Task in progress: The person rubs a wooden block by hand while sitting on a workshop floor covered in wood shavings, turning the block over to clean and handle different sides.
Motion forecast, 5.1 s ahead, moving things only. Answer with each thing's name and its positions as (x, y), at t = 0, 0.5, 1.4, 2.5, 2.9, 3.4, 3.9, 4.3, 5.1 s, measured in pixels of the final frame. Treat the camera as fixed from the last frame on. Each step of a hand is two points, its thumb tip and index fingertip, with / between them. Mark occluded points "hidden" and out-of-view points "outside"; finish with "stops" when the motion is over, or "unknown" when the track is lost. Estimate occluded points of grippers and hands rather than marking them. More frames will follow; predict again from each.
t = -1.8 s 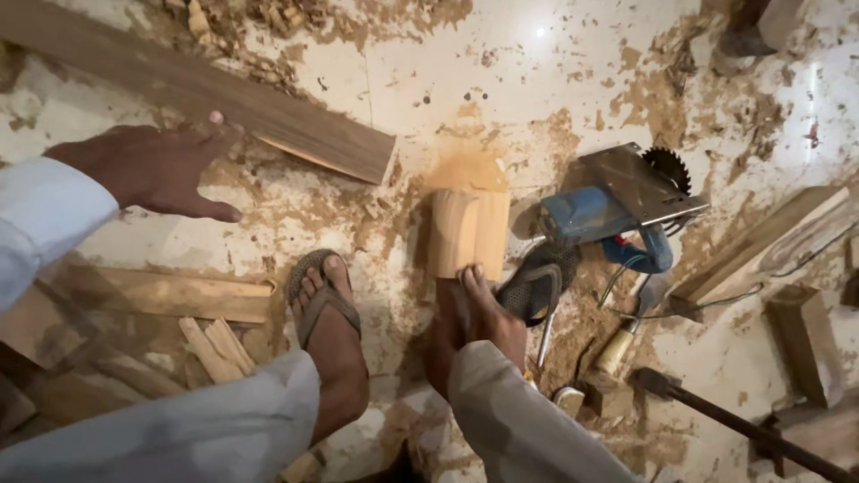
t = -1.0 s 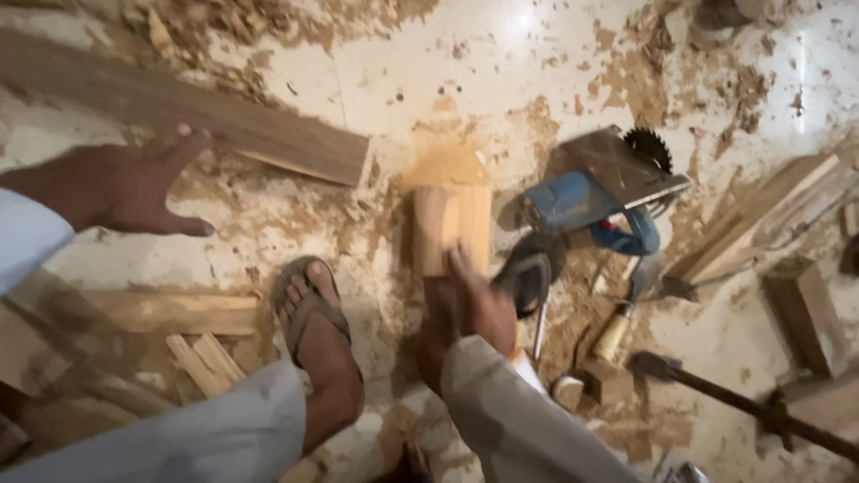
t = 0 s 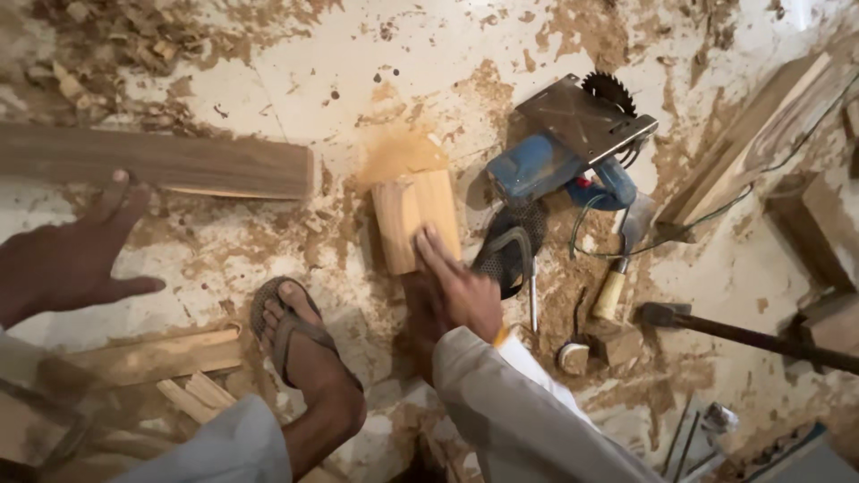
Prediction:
reddish-brown sandpaper piece: (424, 246) (423, 210) (413, 195) (423, 251) (410, 239) (412, 225) (421, 246) (411, 240) (408, 198)
left hand: (156, 286)/(138, 195) (163, 269)/(138, 176) (459, 318)/(439, 216) (438, 327)/(445, 243) (444, 341)/(437, 246) (454, 339)/(432, 235) (452, 347)/(434, 254) (455, 334)/(428, 232) (438, 307)/(419, 218)
right hand: (420, 269)/(414, 223) (416, 256)/(421, 210) (406, 275)/(420, 211) (409, 302)/(426, 235) (420, 294)/(426, 243) (411, 286)/(421, 223) (415, 302)/(424, 236) (409, 292)/(415, 225) (406, 292)/(412, 228)

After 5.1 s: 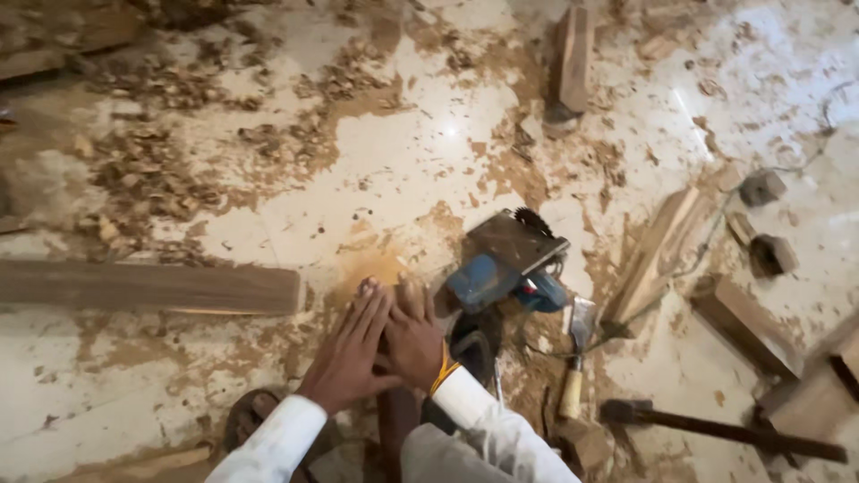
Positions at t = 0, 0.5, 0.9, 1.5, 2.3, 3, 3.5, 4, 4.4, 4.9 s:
reddish-brown sandpaper piece: (368, 287) (358, 294) (350, 300) hidden hidden (353, 284) (363, 273) hidden hidden hidden
left hand: (397, 385)/(377, 302) (401, 417)/(381, 326) (398, 398)/(369, 309) (415, 419)/(377, 332) (408, 412)/(366, 326) (399, 373)/(368, 291) (401, 371)/(386, 286) (419, 380)/(409, 304) (418, 417)/(400, 319) (415, 428)/(410, 340)
right hand: (367, 375)/(371, 314) (359, 402)/(361, 331) (364, 385)/(362, 324) (363, 396)/(359, 326) (354, 387)/(355, 320) (358, 369)/(363, 299) (359, 356)/(370, 292) (373, 412)/(384, 360) (367, 393)/(387, 323) (390, 397)/(399, 349)

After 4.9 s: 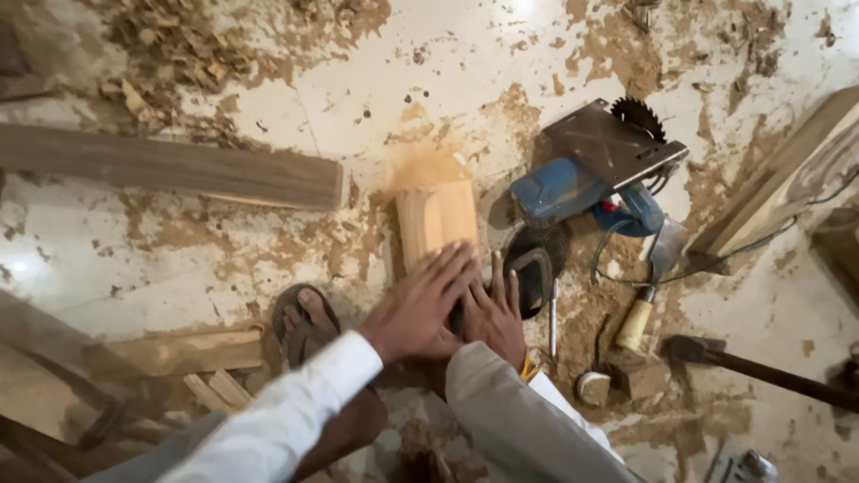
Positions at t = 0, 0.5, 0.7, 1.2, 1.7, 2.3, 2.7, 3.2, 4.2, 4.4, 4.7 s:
reddish-brown sandpaper piece: hidden hidden hidden hidden (469, 308) (454, 217) (469, 255) (460, 233) (454, 245) (451, 212) (458, 262)
left hand: (472, 348)/(474, 259) (478, 324)/(484, 226) (468, 244)/(456, 180) (452, 218)/(423, 184) (395, 175)/(396, 196) (407, 181)/(401, 203) (420, 191)/(412, 210) (417, 185)/(406, 208) stops
right hand: (449, 311)/(462, 263) (438, 308)/(447, 259) (435, 307)/(439, 270) (405, 286)/(410, 255) (438, 288)/(444, 258) (448, 235)/(470, 200) (457, 261)/(484, 228) (458, 250)/(454, 233) (451, 242)/(469, 208) (450, 226)/(467, 194) (456, 250)/(473, 219)

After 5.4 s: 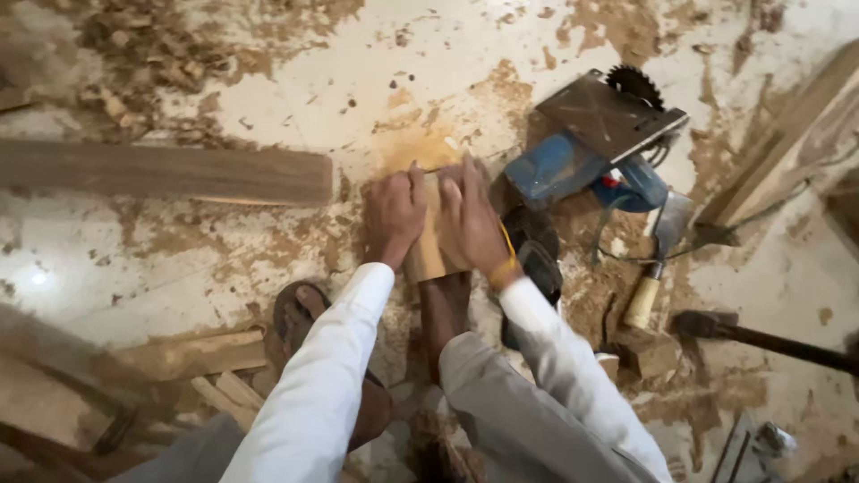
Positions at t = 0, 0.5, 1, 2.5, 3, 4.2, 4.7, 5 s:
light wooden block: (435, 227) (438, 229) (439, 226) (445, 223) (443, 229) (463, 237) (448, 233) (442, 222)
reddish-brown sandpaper piece: (454, 178) (458, 217) (465, 251) (465, 170) (486, 300) (529, 343) (507, 341) (503, 309)
left hand: (420, 159)/(419, 185) (422, 159)/(417, 188) (421, 161)/(417, 190) (428, 164)/(422, 189) (477, 250)/(478, 190) (457, 241)/(437, 181) (466, 195)/(439, 188) (420, 162)/(411, 195)
right hand: (453, 202)/(474, 167) (458, 227)/(476, 187) (457, 233)/(467, 206) (461, 192)/(478, 159) (465, 300)/(461, 287) (506, 351)/(518, 319) (503, 348)/(506, 330) (501, 327)/(503, 299)

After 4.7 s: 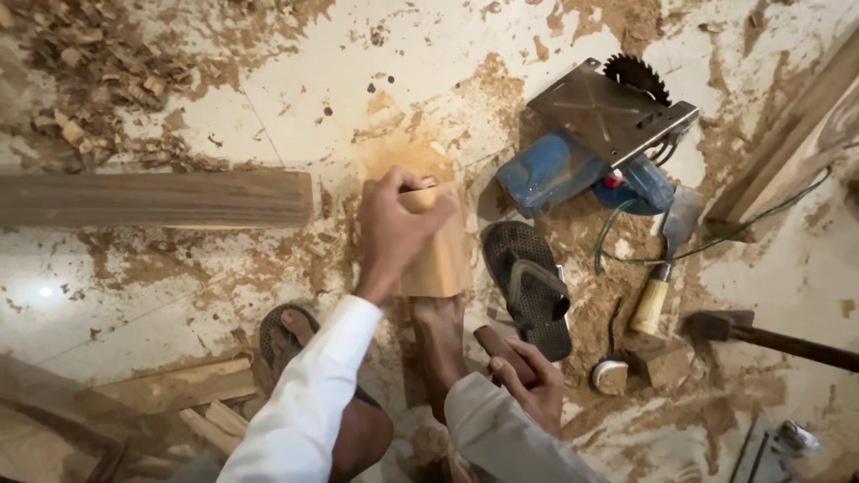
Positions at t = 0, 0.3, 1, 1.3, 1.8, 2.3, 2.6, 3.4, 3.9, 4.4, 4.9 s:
light wooden block: (429, 243) (422, 233) (409, 227) (417, 220) (408, 227) (431, 235) (410, 227) (406, 223) (414, 229) (390, 233) (393, 237)
reddish-brown sandpaper piece: (498, 349) (490, 319) (411, 180) (414, 166) (407, 174) (409, 244) (379, 169) (370, 164) (340, 188) (409, 286) (411, 287)
left hand: (446, 203)/(417, 197) (394, 172)/(387, 206) (372, 155)/(396, 187) (383, 155)/(398, 194) (376, 153)/(398, 176) (383, 151)/(401, 185) (380, 154)/(403, 182) (371, 150)/(398, 171) (355, 164)/(367, 153) (392, 286)/(377, 272) (387, 281)/(358, 248)
right hand: (494, 357)/(497, 337) (488, 339)/(490, 309) (410, 258)/(421, 193) (401, 248)/(422, 180) (390, 271)/(421, 187) (382, 312)/(405, 226) (371, 277)/(395, 187) (370, 275)/(392, 192) (357, 251)/(347, 198) (432, 305)/(427, 259) (434, 290)/(440, 254)

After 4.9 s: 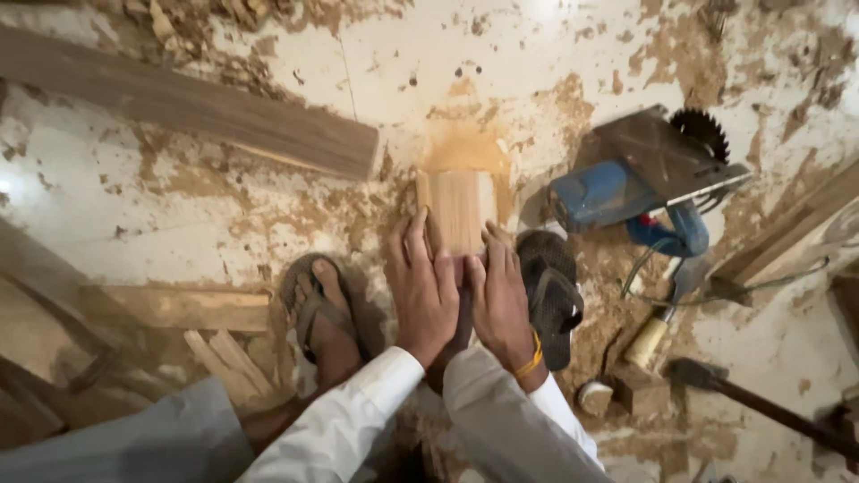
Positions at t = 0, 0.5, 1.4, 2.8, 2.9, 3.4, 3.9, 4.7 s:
reddish-brown sandpaper piece: (458, 270) (450, 204) (467, 244) (463, 176) (467, 164) (465, 231) (465, 252) (461, 262)
left hand: (443, 256)/(419, 221) (427, 171)/(400, 135) (454, 170)/(448, 152) (425, 162)/(432, 160) (428, 162)/(434, 164) (429, 155)/(439, 159) (427, 158)/(441, 163) (430, 158)/(437, 158)
right hand: (476, 278)/(486, 247) (468, 211)/(483, 177) (441, 243)/(501, 213) (443, 200)/(448, 179) (445, 189)/(448, 182) (443, 217)/(479, 186) (440, 225)/(490, 196) (430, 242)/(492, 197)

